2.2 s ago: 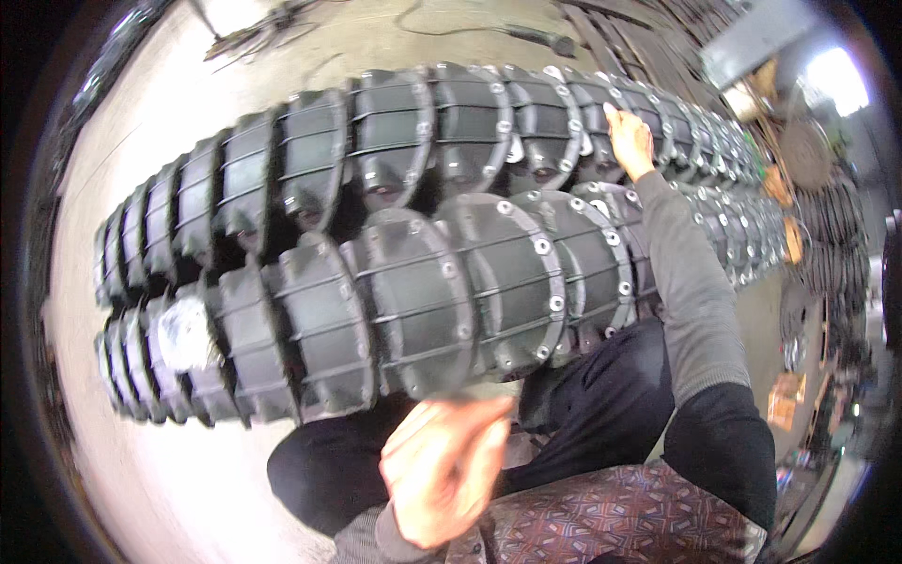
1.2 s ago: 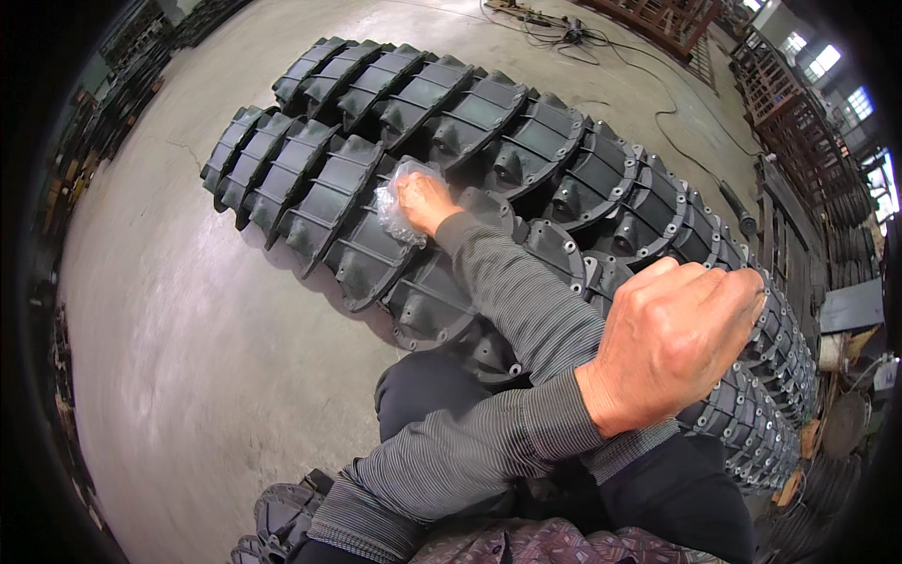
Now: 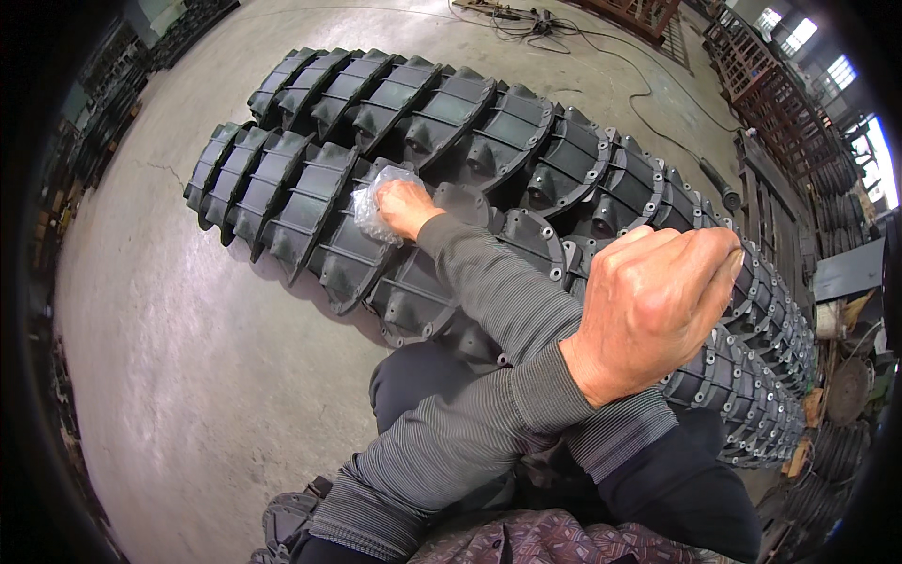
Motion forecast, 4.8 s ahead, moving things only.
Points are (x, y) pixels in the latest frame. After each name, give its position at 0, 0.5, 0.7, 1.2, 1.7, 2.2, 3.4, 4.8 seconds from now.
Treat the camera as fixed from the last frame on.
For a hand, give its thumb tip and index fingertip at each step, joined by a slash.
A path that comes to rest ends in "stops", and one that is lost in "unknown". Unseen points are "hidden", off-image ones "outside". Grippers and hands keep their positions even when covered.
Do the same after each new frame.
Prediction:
left hand: (729, 256)/(724, 255) (682, 223)/(685, 204) (682, 229)/(687, 218) (710, 297)/(711, 286) (699, 317)/(706, 306) (703, 323)/(710, 313) (714, 328)/(721, 319) (710, 380)/(716, 371)
right hand: (382, 208)/(385, 207) (451, 191)/(452, 195) (612, 227)/(603, 227) (724, 328)/(722, 328) (722, 332)/(719, 329) (718, 333)/(716, 333) (716, 333)/(719, 331) (709, 280)/(705, 292)

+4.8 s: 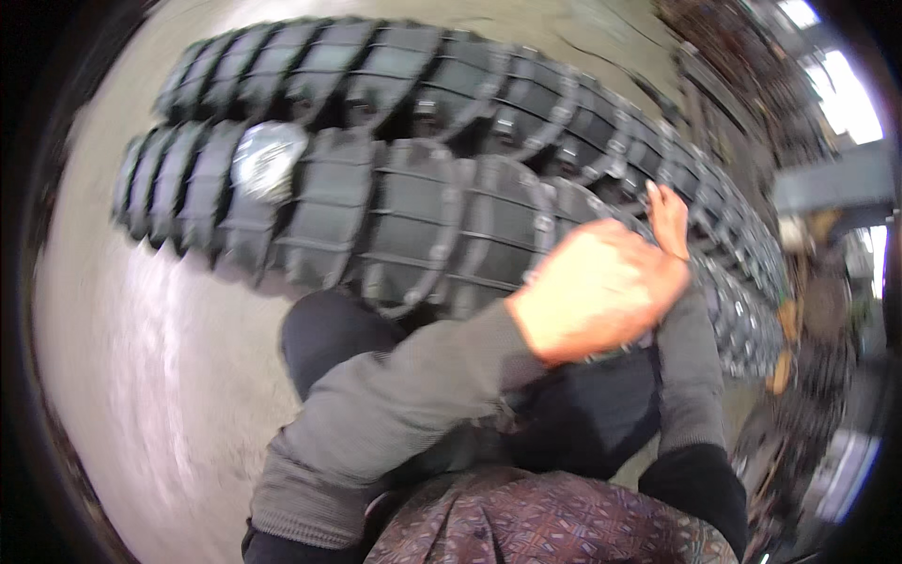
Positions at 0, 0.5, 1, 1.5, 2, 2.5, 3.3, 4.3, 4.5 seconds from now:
left hand: (645, 291)/(649, 279) (652, 248)/(642, 233) (566, 163)/(561, 140) (557, 133)/(554, 130) (613, 197)/(607, 187) (619, 205)/(610, 198) (614, 206)/(609, 196) (612, 217)/(600, 215) (630, 234)/(614, 231)
right hand: (646, 185)/(644, 200) (280, 157)/(280, 152) (264, 158)/(269, 157) (576, 165)/(568, 160) (635, 222)/(635, 219) (625, 227)/(626, 222) (617, 219)/(627, 224) (624, 223)/(629, 222) (628, 224)/(633, 226)

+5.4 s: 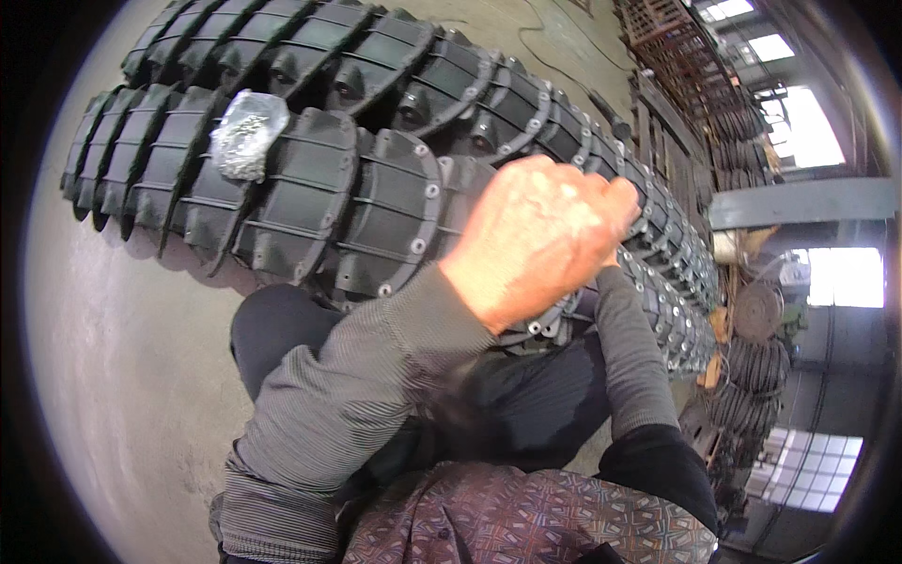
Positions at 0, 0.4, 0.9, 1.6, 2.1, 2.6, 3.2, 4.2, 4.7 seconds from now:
small silver screw: hidden hidden hidden hidden hidden hidden (569, 211) (532, 197) hidden
left hand: (618, 217)/(600, 215) (619, 211)/(601, 209) (622, 219)/(601, 217) (638, 258)/(633, 242) (636, 203)/(626, 194) (592, 126)/(585, 113) (614, 168)/(603, 160) (586, 306)/(586, 299) (588, 310)/(585, 302)
right hand: (580, 228)/(585, 228) (582, 228)/(585, 223) (578, 227)/(585, 231) (381, 128)/(378, 122) (248, 136)/(249, 136) (293, 115)/(298, 114) (573, 211)/(566, 211) (537, 203)/(535, 197) (529, 201)/(530, 204)

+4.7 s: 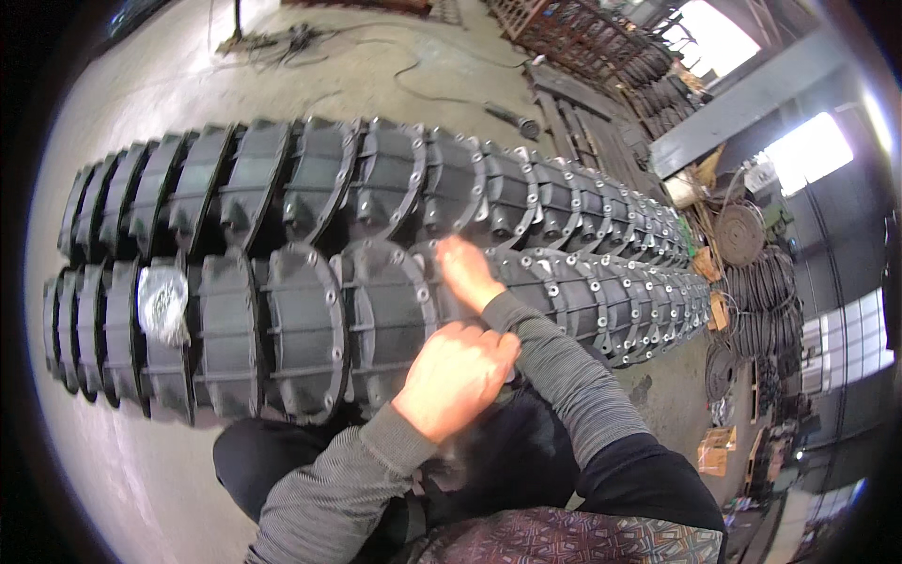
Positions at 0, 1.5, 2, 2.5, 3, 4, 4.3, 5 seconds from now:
small silver screw: hidden hidden (298, 242) (396, 248) (380, 246) (368, 249) stops
left hand: (507, 364)/(498, 360) (430, 289)/(399, 288) (520, 377)/(514, 359) (540, 371)/(531, 364) (543, 363)/(531, 358) stops
right hand: (443, 254)/(447, 256) (164, 302)/(170, 302) (302, 242)/(298, 241) (397, 245)/(393, 241) (385, 249)/(382, 240) (373, 251)/(379, 245) (367, 250)/(381, 246) (373, 250)/(387, 246)

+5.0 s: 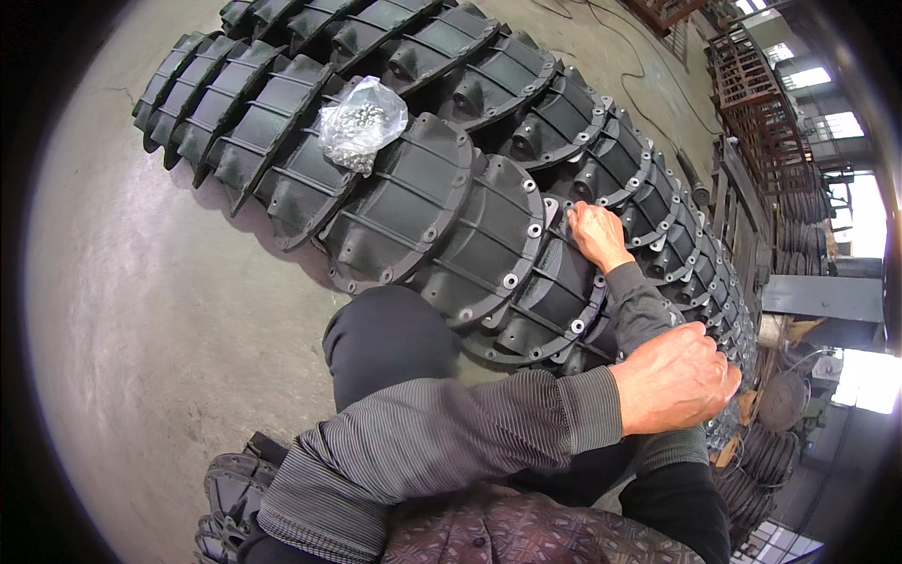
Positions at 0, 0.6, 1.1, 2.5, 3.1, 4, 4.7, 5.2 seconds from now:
left hand: (706, 391)/(703, 382) (726, 385)/(728, 376) (744, 366)/(748, 352) (729, 365)/(726, 358) (727, 364)/(726, 357) (726, 363)/(726, 359) (735, 340)/(739, 330) (725, 350)/(723, 342)
right hand: (570, 213)/(581, 218) (440, 137)/(445, 126) (351, 127)/(356, 127) (504, 167)/(504, 160) (500, 164)/(508, 161) (394, 118)/(405, 118) (361, 131)/(358, 129) (462, 148)/(452, 145)

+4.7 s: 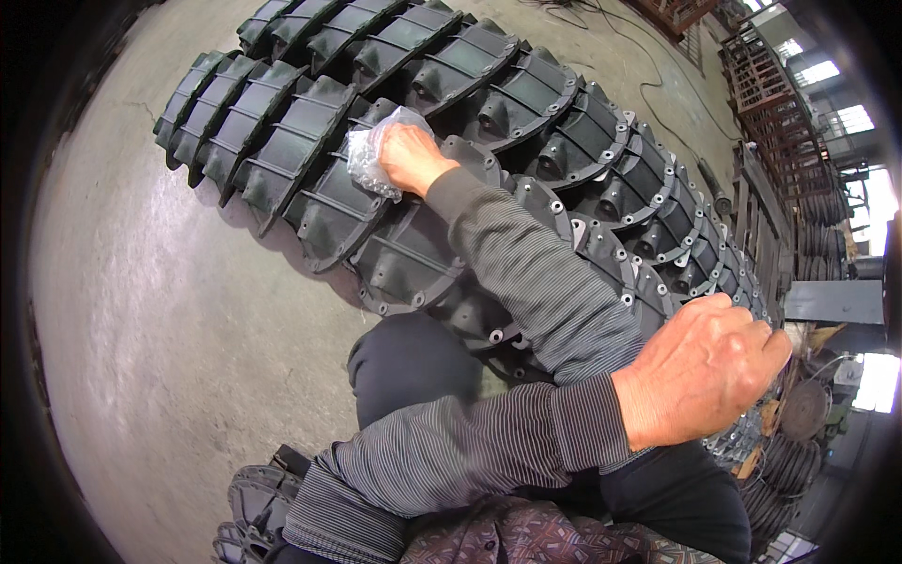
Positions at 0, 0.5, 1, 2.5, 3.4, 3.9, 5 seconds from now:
small silver screw: hidden (485, 171) (472, 311) hidden hidden hidden hidden
left hand: (753, 366)/(758, 356) (744, 374)/(742, 367) (692, 443)/(691, 431) (692, 428)/(689, 417) stops
right hand: (388, 154)/(385, 152) (491, 173)/(481, 170) (482, 314)/(478, 305) (460, 313)/(468, 311) (468, 322)/(472, 317) stops

